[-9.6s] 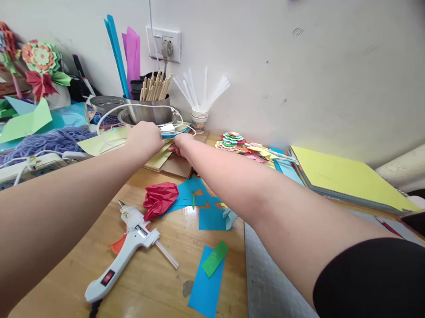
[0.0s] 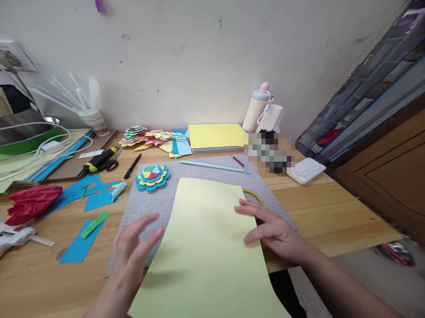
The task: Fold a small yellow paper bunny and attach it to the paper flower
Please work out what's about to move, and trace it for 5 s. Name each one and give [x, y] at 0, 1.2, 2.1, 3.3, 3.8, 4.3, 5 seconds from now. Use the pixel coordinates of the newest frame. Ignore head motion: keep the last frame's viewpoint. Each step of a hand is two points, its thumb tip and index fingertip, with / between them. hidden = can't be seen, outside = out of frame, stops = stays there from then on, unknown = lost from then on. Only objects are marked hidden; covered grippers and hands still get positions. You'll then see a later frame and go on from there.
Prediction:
pale yellow paper sheet: [209, 247] [211, 224] hidden [223, 231] [231, 228] [212, 199] [228, 191]
red and yellow scissors: [252, 197] [213, 135] [215, 140] stops
long light blue rolled paper stick: [216, 167] [216, 167] [181, 157] [187, 157] stops
left hand: [162, 250]/[163, 231] [176, 264]/[184, 254] unknown
right hand: [254, 229]/[243, 244] [218, 137]/[220, 134] [188, 157]/[189, 152] [271, 257]/[254, 240] [293, 249]/[275, 242] [262, 218]/[243, 211] [288, 223]/[261, 209]

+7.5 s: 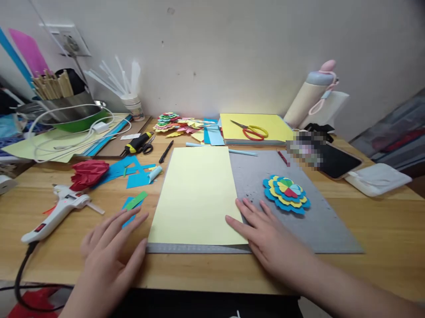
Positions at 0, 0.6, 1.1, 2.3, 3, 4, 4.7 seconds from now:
pale yellow paper sheet: [198, 190] [192, 192] [196, 193] [197, 195] [182, 193] [189, 187] [188, 188]
red pencil: [283, 158] [283, 158] [283, 158] [283, 158] [283, 158] [283, 158] [240, 172]
left hand: [144, 237]/[150, 212] [140, 258]/[153, 242] [150, 267]/[161, 245] [149, 263]/[160, 241] [150, 262]/[160, 241] [161, 237]/[166, 219] [162, 238]/[168, 219]
right hand: [253, 233]/[225, 219] [254, 232]/[215, 225] [258, 238]/[227, 228] [265, 247]/[229, 227] [211, 267]/[186, 232] [179, 222]/[170, 202] unknown

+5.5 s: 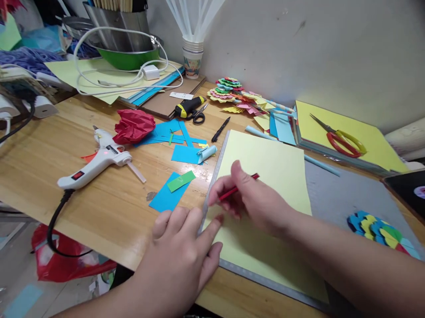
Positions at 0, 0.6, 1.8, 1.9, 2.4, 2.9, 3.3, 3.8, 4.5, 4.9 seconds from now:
pale yellow paper sheet: [269, 185] [269, 185] [269, 185] [269, 185] [269, 185] [269, 185] [269, 185] [269, 185] [274, 205] [268, 203]
red pencil: [235, 189] [231, 200] [231, 202] [230, 203] [261, 204] [270, 275] [280, 261] [346, 221] [338, 197] [335, 189]
left hand: [217, 239]/[221, 223] [216, 240]/[213, 231] [217, 241]/[210, 238] [217, 242]/[211, 237] [217, 229]/[223, 224] [229, 236]/[218, 221] [221, 235]/[223, 213] [212, 267]/[224, 258] [208, 269]/[223, 255] [208, 266]/[221, 255]
right hand: [222, 167]/[214, 201] [206, 198]/[232, 212] [207, 200]/[233, 214] [206, 199]/[233, 214] [248, 202]/[247, 203] [250, 272]/[258, 281] [262, 256]/[266, 268] [311, 204]/[298, 196] [325, 182]/[338, 177] [303, 188]/[319, 185]

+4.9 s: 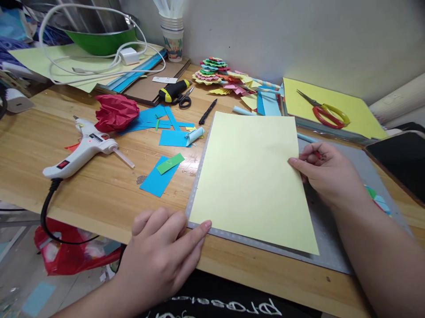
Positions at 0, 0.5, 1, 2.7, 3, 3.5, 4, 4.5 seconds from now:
red pencil: [315, 156] [316, 156] [317, 157] hidden [263, 213] [250, 240] stops
right hand: [286, 161]/[301, 155] [286, 160]/[301, 155] [287, 161]/[302, 155] [327, 144]/[322, 138] [244, 218]/[238, 222] [230, 237]/[229, 241] [230, 239]/[228, 246] [231, 238]/[229, 245]

